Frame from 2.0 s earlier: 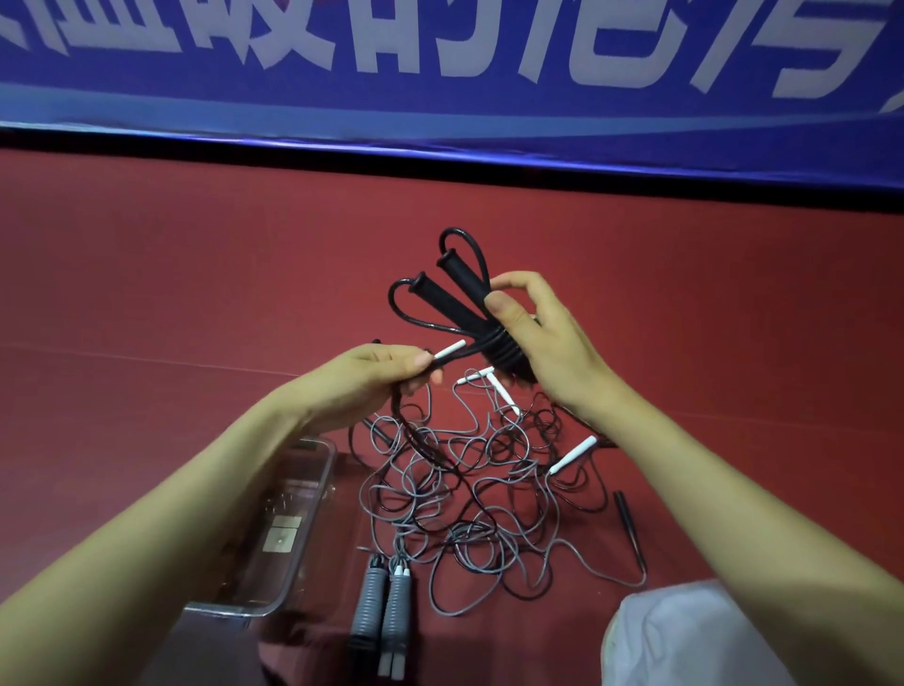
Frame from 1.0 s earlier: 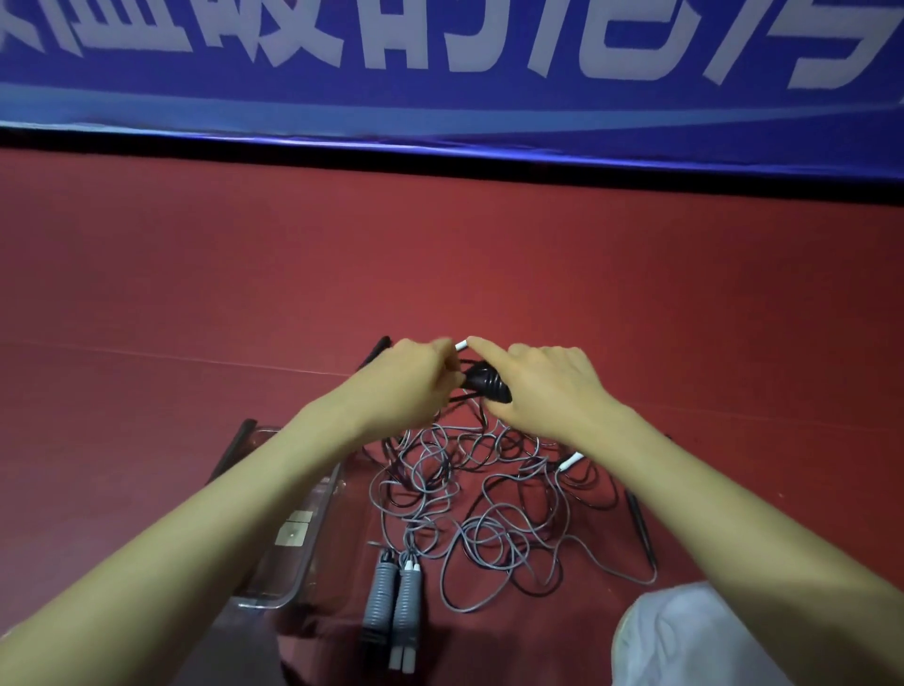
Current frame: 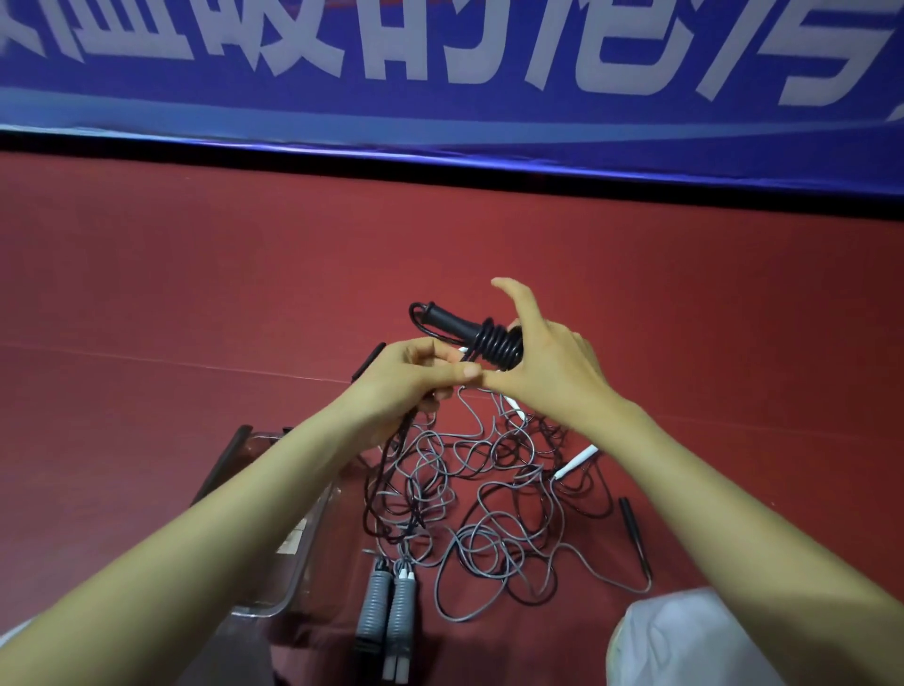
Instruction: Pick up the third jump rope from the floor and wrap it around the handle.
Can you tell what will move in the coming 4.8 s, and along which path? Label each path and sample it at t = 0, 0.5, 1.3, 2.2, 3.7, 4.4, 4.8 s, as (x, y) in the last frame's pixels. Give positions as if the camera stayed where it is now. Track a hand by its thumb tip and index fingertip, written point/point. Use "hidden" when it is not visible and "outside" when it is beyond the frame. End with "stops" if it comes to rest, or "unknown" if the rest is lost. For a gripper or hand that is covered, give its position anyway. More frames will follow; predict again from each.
black jump rope: (497, 344) (485, 349) (464, 449) (505, 339) (504, 323) (479, 409) (490, 379)
left hand: (482, 376)/(466, 367) (482, 361)/(459, 403) (451, 423)/(449, 416) (461, 339)/(459, 365) (490, 358)/(478, 381) (441, 394)/(438, 399) (468, 367)/(462, 365)
right hand: (466, 371)/(488, 275) (477, 327)/(477, 294) (442, 460)/(471, 424) (481, 338)/(517, 293) (487, 306)/(502, 280) (448, 418)/(428, 331) (465, 382)/(462, 319)

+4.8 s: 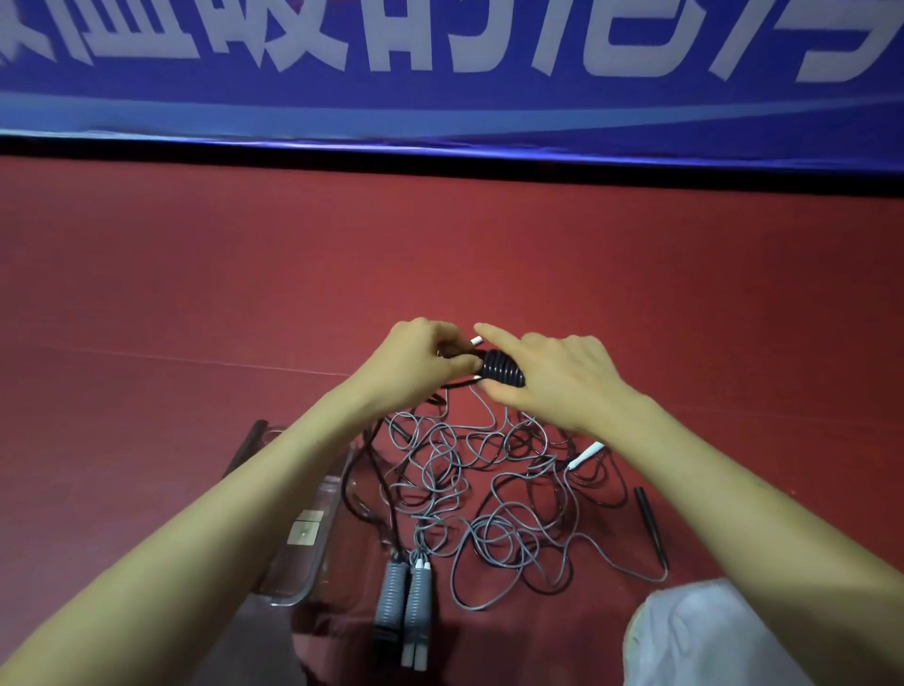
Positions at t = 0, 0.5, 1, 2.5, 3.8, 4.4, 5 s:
black jump rope: (503, 369) (522, 332) (524, 315) (510, 341) (489, 396) (512, 345) (506, 350)
left hand: (480, 358)/(475, 356) (497, 348)/(497, 374) (478, 321)/(502, 340) (484, 340)/(498, 313) (464, 367)/(459, 379) (490, 352)/(488, 367) (476, 350)/(474, 342)
right hand: (478, 373)/(474, 309) (496, 333)/(507, 274) (500, 313)/(515, 271) (493, 308)/(505, 296) (458, 400)/(466, 334) (483, 350)/(509, 278) (489, 328)/(502, 304)

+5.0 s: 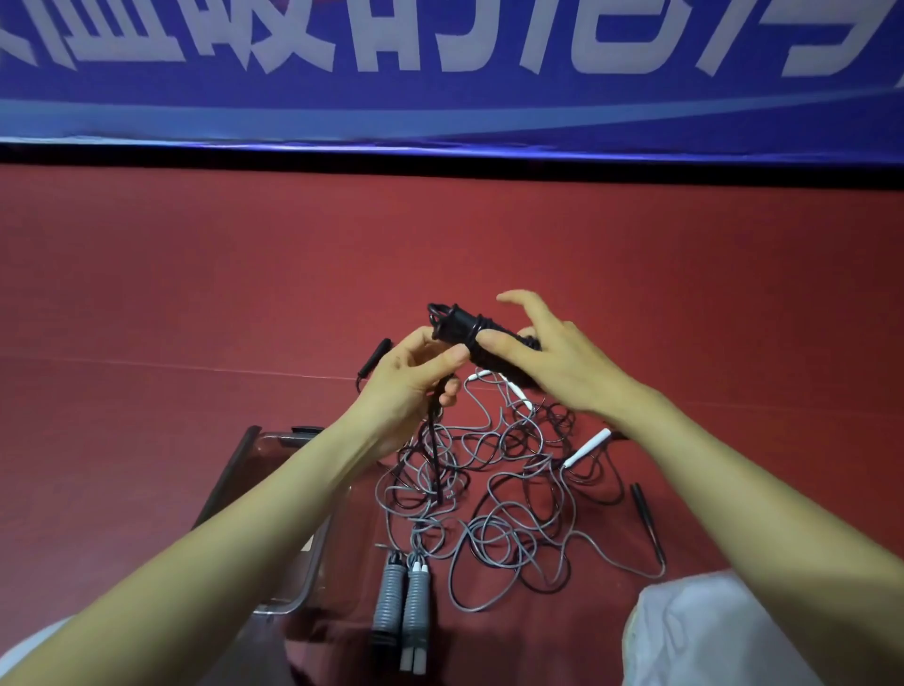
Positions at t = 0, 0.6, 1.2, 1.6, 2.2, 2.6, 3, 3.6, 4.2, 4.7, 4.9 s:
black jump rope: (497, 351) (513, 338) (525, 346) (497, 374) (495, 371) (510, 341) (514, 332) (494, 361) (536, 337) (485, 393) (483, 405)
left hand: (467, 351)/(465, 344) (475, 353)/(477, 351) (456, 366)/(471, 381) (453, 366)/(459, 362) (456, 351)/(465, 351) (474, 351)/(474, 352) (475, 342)/(479, 338) (470, 344)/(464, 348) (438, 329)/(449, 360) (435, 367)/(436, 373) (458, 374)/(452, 382)
right hand: (479, 329)/(493, 304) (497, 306)/(501, 281) (497, 303)/(506, 284) (475, 339)/(471, 317) (465, 374)/(493, 325) (480, 342)/(513, 277) (479, 329)/(510, 276) (477, 319)/(479, 341) (514, 275)/(520, 325) (453, 362)/(449, 350) (441, 417)/(465, 365)

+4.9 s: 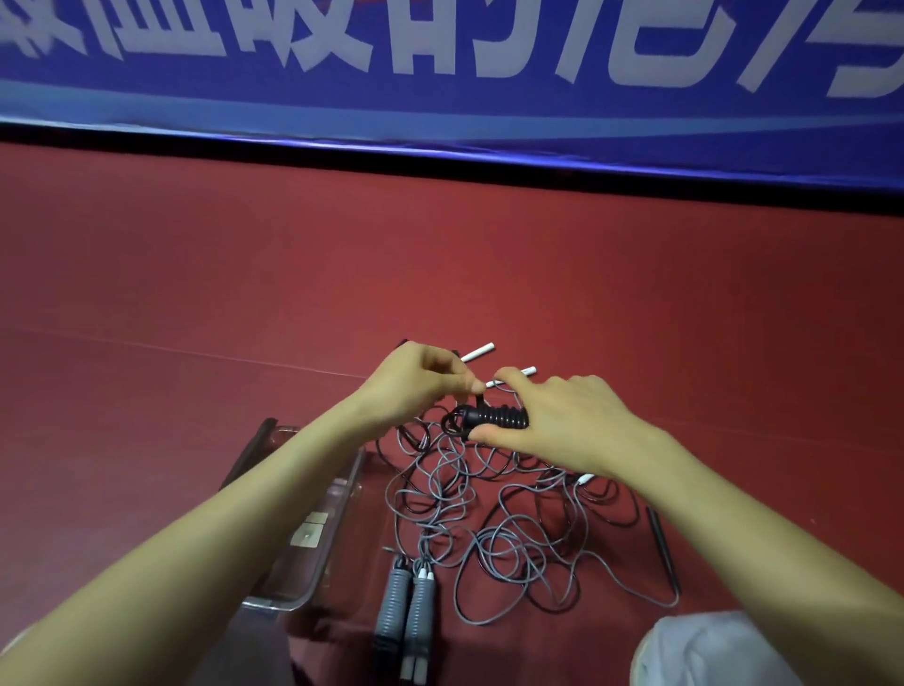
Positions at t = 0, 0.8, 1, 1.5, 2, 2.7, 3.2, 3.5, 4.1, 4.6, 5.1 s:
black jump rope: (508, 419) (547, 351) (552, 345) (545, 360) (557, 364) (500, 433) (534, 360) (533, 348) (521, 343) (504, 354) (463, 367)
left hand: (484, 384)/(477, 392) (497, 351)/(493, 368) (502, 364)/(503, 368) (498, 360)/(507, 368) (495, 371)/(492, 389) (484, 410)/(486, 410) (503, 361)/(503, 345) (504, 355)/(494, 347) (491, 337)/(481, 346) (474, 334)/(471, 326) (476, 340)/(468, 314)
right hand: (466, 428)/(491, 376) (510, 345)/(559, 303) (515, 336)/(562, 305) (520, 319)/(542, 322) (529, 316)/(528, 336) (466, 448)/(499, 382) (492, 356)/(536, 309) (499, 346)/(517, 271) (500, 336)/(507, 293) (485, 346)/(506, 290) (486, 367)/(467, 305)

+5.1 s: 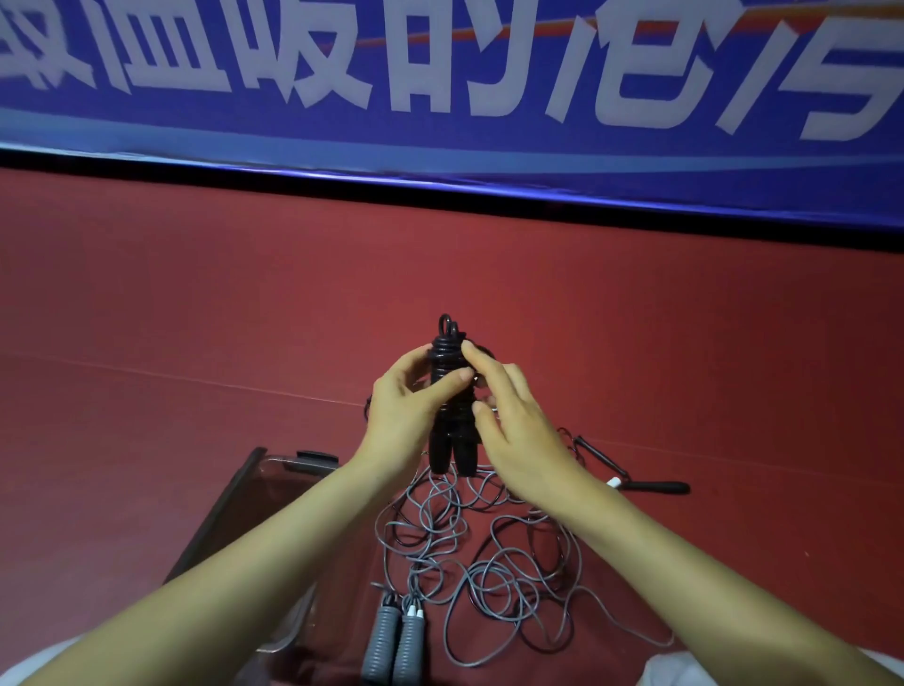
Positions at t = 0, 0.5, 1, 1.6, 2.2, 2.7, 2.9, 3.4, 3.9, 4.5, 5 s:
black jump rope: (453, 400) (451, 402) (442, 406) (428, 408) (429, 405) (428, 409) (435, 422) (433, 422) (432, 412) (432, 416) (436, 399)
left hand: (466, 373)/(458, 348) (460, 367)/(455, 335) (449, 366)/(467, 370) (446, 358)/(456, 361) (460, 365)/(453, 337) (453, 370)/(454, 352) (465, 387)/(465, 368) (457, 402)/(465, 375) (458, 408)/(463, 375) (468, 398)/(465, 370) (467, 400)/(456, 373)
right hand: (476, 400)/(458, 339) (500, 359)/(505, 360) (515, 355)/(524, 365) (527, 345)/(524, 343) (509, 347)/(496, 338) (519, 343)/(534, 321) (500, 377)/(506, 357) (508, 375)/(497, 363) (496, 378)/(483, 375) (495, 361)/(501, 344) (477, 374)/(478, 366)

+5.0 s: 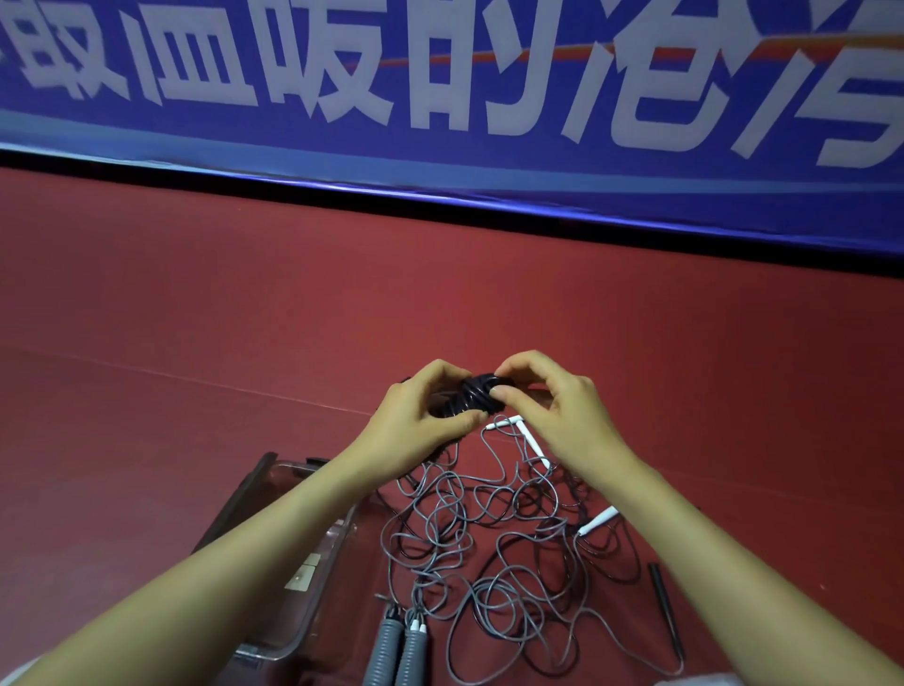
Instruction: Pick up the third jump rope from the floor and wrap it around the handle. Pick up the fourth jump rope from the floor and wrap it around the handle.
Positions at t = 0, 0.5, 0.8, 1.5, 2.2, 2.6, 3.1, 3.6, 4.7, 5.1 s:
black jump rope: (452, 412) (443, 428) (439, 438) (421, 437) (458, 436) (442, 452) (444, 493) (448, 565) (436, 670) (438, 675)
left hand: (482, 413)/(472, 387) (478, 397)/(462, 383) (466, 398)/(453, 387) (444, 395)/(444, 376) (468, 398)/(443, 365) (451, 401)/(424, 391) (424, 458)/(415, 436) (411, 564)/(430, 525) outside/(392, 647) outside/(391, 649)
right hand: (493, 388)/(495, 380) (507, 366)/(500, 372) (492, 380)/(499, 370) (489, 378)/(493, 370) (491, 413)/(494, 397) (455, 427)/(445, 395) (433, 496)/(442, 466) (434, 567)/(449, 545) (434, 671)/(445, 653) (433, 670)/(449, 654)

